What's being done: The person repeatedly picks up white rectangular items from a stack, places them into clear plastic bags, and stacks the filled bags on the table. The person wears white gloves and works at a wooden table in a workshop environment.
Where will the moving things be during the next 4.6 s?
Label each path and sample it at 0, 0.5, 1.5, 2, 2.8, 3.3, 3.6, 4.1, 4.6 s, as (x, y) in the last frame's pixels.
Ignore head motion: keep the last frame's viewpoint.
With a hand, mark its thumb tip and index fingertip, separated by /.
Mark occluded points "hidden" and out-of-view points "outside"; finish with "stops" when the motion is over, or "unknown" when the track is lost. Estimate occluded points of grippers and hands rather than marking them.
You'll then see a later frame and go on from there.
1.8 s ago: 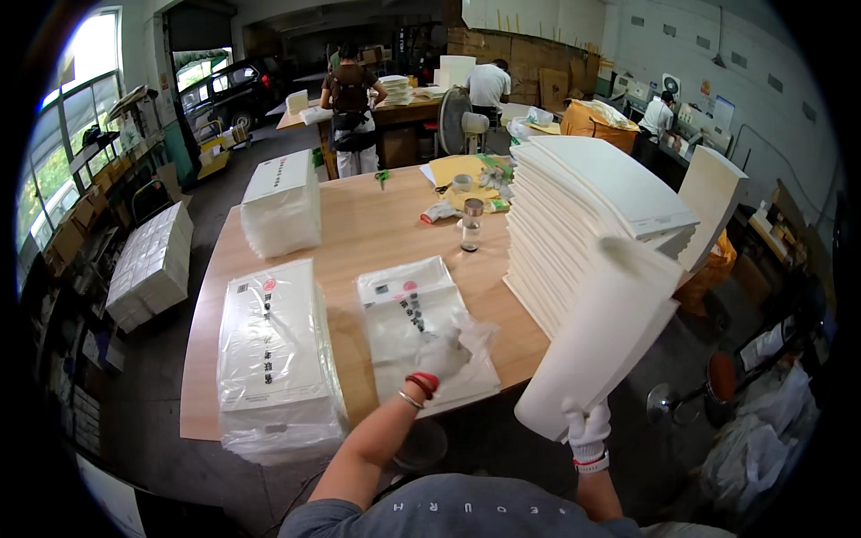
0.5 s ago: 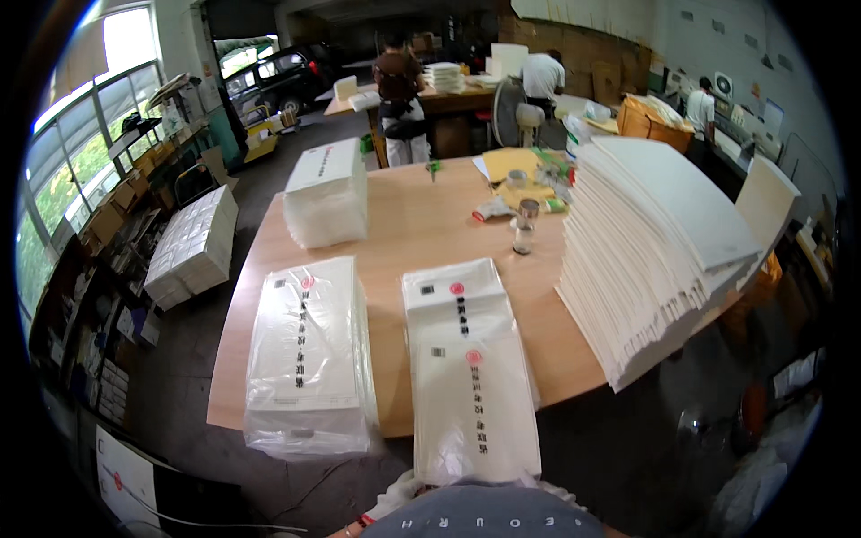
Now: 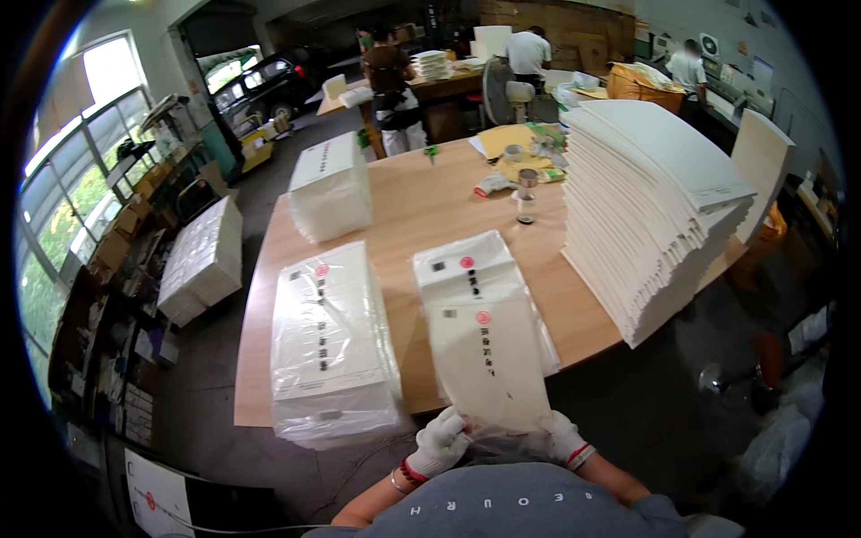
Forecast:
white paper bundle: (488, 363) (324, 322) stops
clear printed plastic bag: (488, 371) (324, 333) stops
white paper bundle: (666, 148) (666, 148) (666, 148) (666, 148) (668, 150) (642, 265) (642, 316) (591, 350) (533, 338)
clear printed plastic bag: (474, 280) (474, 280) (478, 302) (482, 303) (473, 324) (473, 324) (473, 324) (478, 306) (491, 297)
left hand: (457, 432)/(458, 431) (273, 414)/(276, 412) (468, 316)/(470, 319) (492, 285)/(490, 270) (620, 291)/(632, 272) (581, 384)/(589, 329) (537, 359)/(527, 321) (511, 339)/(498, 319) (542, 316)/(541, 301)
right hand: (544, 412)/(537, 410) (383, 409)/(377, 410) (506, 338)/(507, 338) (484, 333)/(482, 327) (701, 210)/(696, 199) (681, 332)/(668, 317) (604, 380)/(618, 363) (593, 402)/(595, 395) (548, 359)/(560, 349)

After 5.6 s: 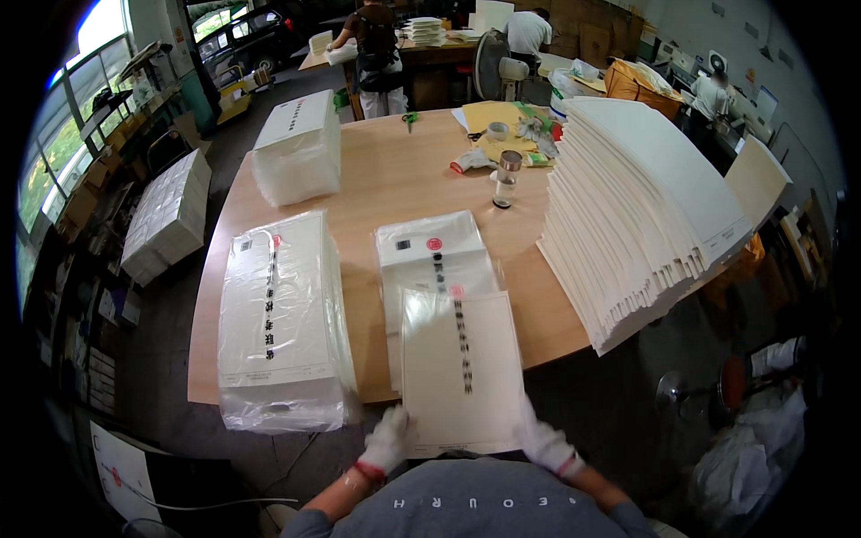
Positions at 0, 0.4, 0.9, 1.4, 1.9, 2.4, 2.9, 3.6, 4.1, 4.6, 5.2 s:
white paper bundle: (461, 373) (459, 351) (314, 292) (273, 298) stops
clear printed plastic bag: (461, 360) (459, 362) (316, 309) (272, 309) stops
white paper bundle: (666, 168) (666, 168) (666, 168) (666, 168) (666, 168) (666, 168) (666, 168) (667, 299) (624, 331) (507, 370) (468, 354)
clear printed plastic bag: (433, 256) (433, 256) (433, 256) (433, 256) (449, 299) (449, 296) (451, 300) (461, 336) (461, 336) (451, 319) (461, 302)
left hand: (416, 425)/(409, 419) (396, 441)/(391, 439) (261, 419)/(271, 421) (353, 425)/(356, 419) (453, 343)/(453, 345) (454, 286)/(456, 281) (464, 306)/(452, 278) (611, 337)/(623, 322) (523, 404)/(522, 356) (519, 329)/(528, 313) (422, 336)/(417, 321)
right hand: (514, 415)/(524, 382) (515, 456)/(516, 440) (401, 380)/(387, 369) (401, 427)/(392, 424) (478, 381)/(471, 381) (460, 327)/(464, 314) (648, 292)/(658, 274) (733, 354)/(722, 342) (566, 403)/(591, 380) (516, 393)/(527, 383) (520, 334)/(528, 320)

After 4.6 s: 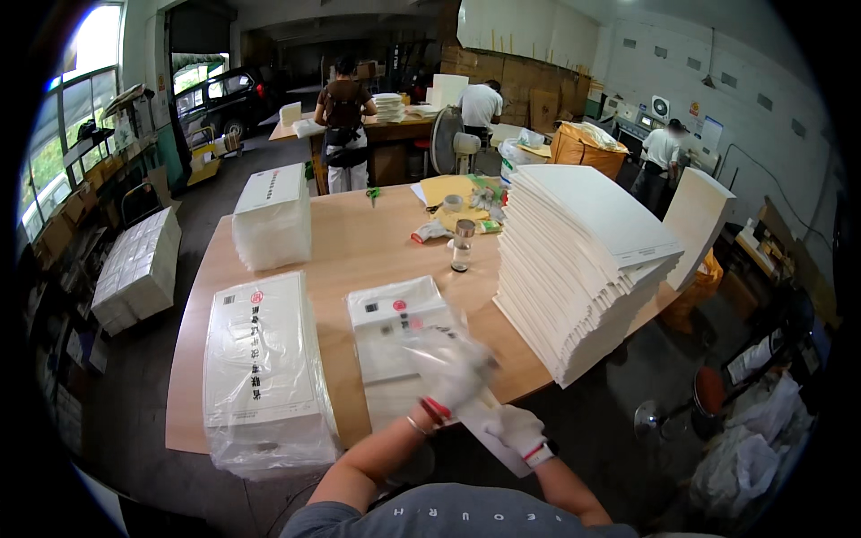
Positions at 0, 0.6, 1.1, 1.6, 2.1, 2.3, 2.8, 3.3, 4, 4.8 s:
white paper bundle: (478, 410) (439, 402) (438, 402) (390, 370) (265, 340) stops
clear printed plastic bag: (424, 352) (429, 352) (440, 402) (392, 380) (264, 350) stops
white paper bundle: (603, 211) (603, 211) (603, 211) (603, 211) (603, 211) (603, 211) (603, 211) (603, 211) (605, 205) (581, 342)
clear printed plastic bag: hidden hidden (437, 336) (437, 336) (437, 336) (437, 336) (430, 324) (427, 331) (452, 345) (420, 356)
left hand: (483, 367)/(489, 354) (395, 388)/(389, 375) (392, 482)/(391, 479) (354, 456)/(351, 462) (240, 460)/(243, 453) (385, 457)/(384, 454) (428, 384)/(426, 386) (430, 331)/(433, 326) (479, 352)/(473, 322) (525, 439)/(528, 392)
right hand: (488, 428)/(498, 418) (485, 380)/(492, 367) (501, 465)/(500, 448) (443, 430)/(434, 420) (344, 445)/(339, 443) (423, 455)/(418, 455) (440, 397)/(432, 399) (421, 369)/(423, 359) (629, 248)/(628, 230) (548, 411)/(550, 392)

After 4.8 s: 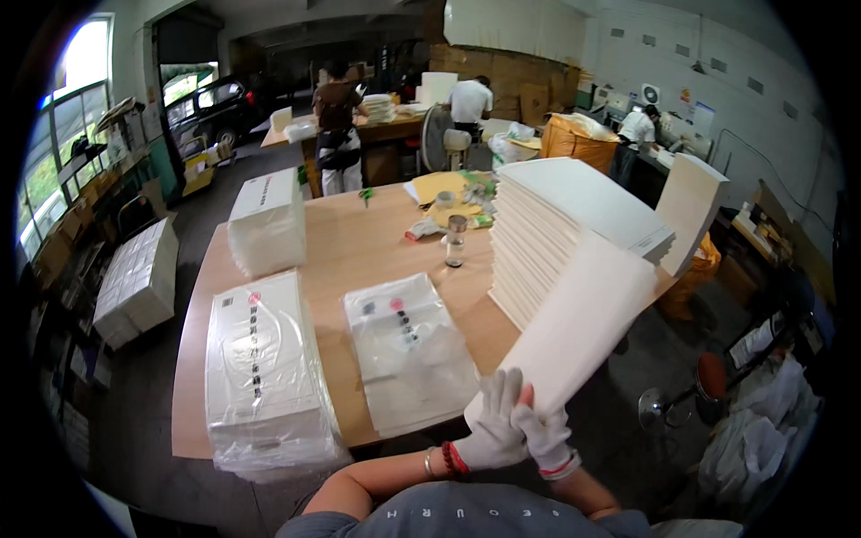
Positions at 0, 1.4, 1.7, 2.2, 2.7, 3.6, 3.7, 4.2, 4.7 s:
white paper bundle: (572, 330) (428, 412) (423, 388) (315, 343) (253, 350) stops
clear printed plastic bag: (410, 352) (425, 401) (424, 395) (318, 356) (254, 359) stops
clear printed plastic bag: hidden (393, 309) (393, 309) (393, 309) (393, 309) (407, 347) (404, 347) (413, 340) (420, 349)
left hand: (520, 429)/(520, 383) (393, 471)/(387, 471) (387, 474)/(384, 472) (283, 450)/(288, 455) (315, 470)/(306, 465) (397, 343)/(400, 340) (407, 338)/(408, 330) (428, 349)/(412, 321) (514, 357)/(516, 327)
right hand: (541, 401)/(543, 381) (477, 448)/(480, 426) (497, 450)/(497, 435) (392, 410)/(381, 402) (382, 449)/(376, 441) (459, 381)/(458, 366) (427, 372)/(427, 354) (529, 337)/(526, 326) (620, 237)/(622, 234)

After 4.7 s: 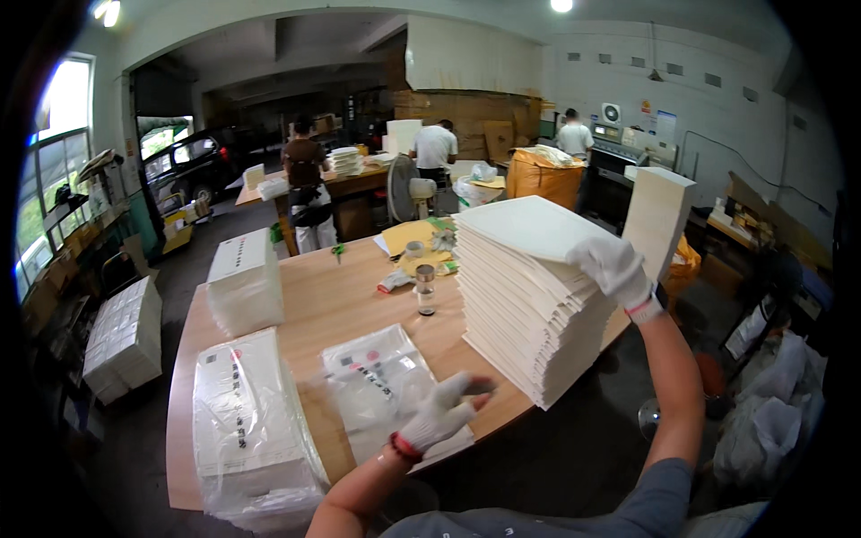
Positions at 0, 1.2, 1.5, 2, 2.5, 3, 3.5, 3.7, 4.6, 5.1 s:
white paper bundle: (538, 229) (454, 437) (416, 438) (414, 447) (408, 438) (288, 399) (244, 403) stops
clear printed plastic bag: (393, 397) (385, 399) (392, 399) (399, 413) (409, 447) (291, 410) (245, 411) stops
left hand: (484, 398)/(485, 369) (411, 392)/(408, 378) (437, 433)/(433, 416) (370, 461)/(365, 462) (376, 520)/(375, 519) (259, 500)/(262, 501) (353, 513)/(352, 507) (412, 454)/(409, 450) (391, 385)/(392, 377) (402, 396)/(390, 376)
right hand: (577, 268)/(580, 264) (477, 461)/(481, 450) (446, 414)/(464, 395) (461, 449)/(460, 424) (493, 501)/(490, 484) (371, 457)/(361, 454) (395, 501)/(390, 501) (448, 488)/(443, 487) (402, 417)/(403, 404) (554, 311)/(553, 283)

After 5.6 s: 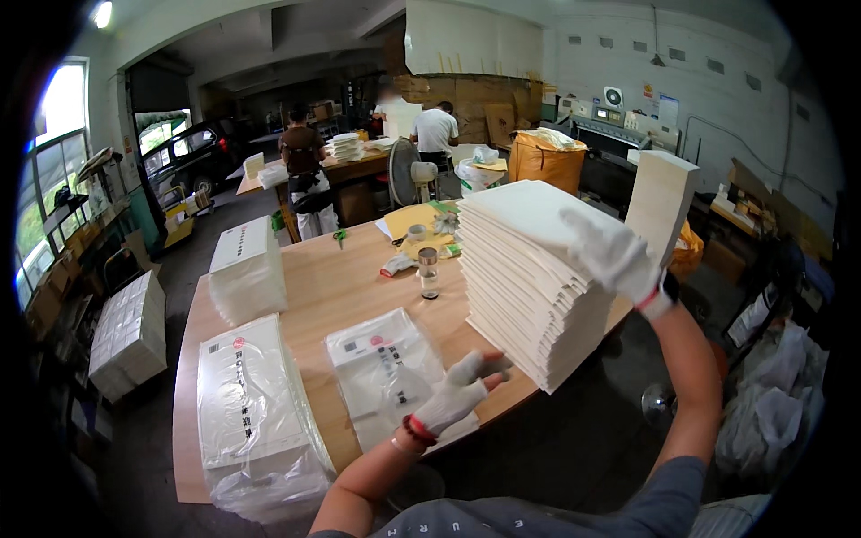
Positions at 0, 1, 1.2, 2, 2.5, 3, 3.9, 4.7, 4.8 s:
white paper bundle: (545, 215) (486, 399) (458, 432) (432, 440) (419, 431) (420, 433) (432, 446) (440, 444) (445, 440)
clear printed plastic bag: (397, 381) (392, 385) (397, 387) (410, 393) (408, 409) (408, 414) (421, 426) (431, 425) (438, 422)
left hand: (498, 372)/(501, 350) (399, 388)/(384, 368) (453, 413)/(450, 389) (383, 450)/(379, 446) (412, 489)/(400, 475) (444, 477)/(437, 467) (386, 490)/(382, 488) (377, 379)/(380, 384) (370, 385)/(373, 391)
right hand: (587, 260)/(576, 229) (504, 448)/(506, 432) (476, 447)/(478, 434) (476, 430)/(476, 406) (487, 461)/(495, 439) (472, 470)/(484, 439) (487, 476)/(495, 444) (506, 473)/(511, 444) (505, 471)/(514, 443)

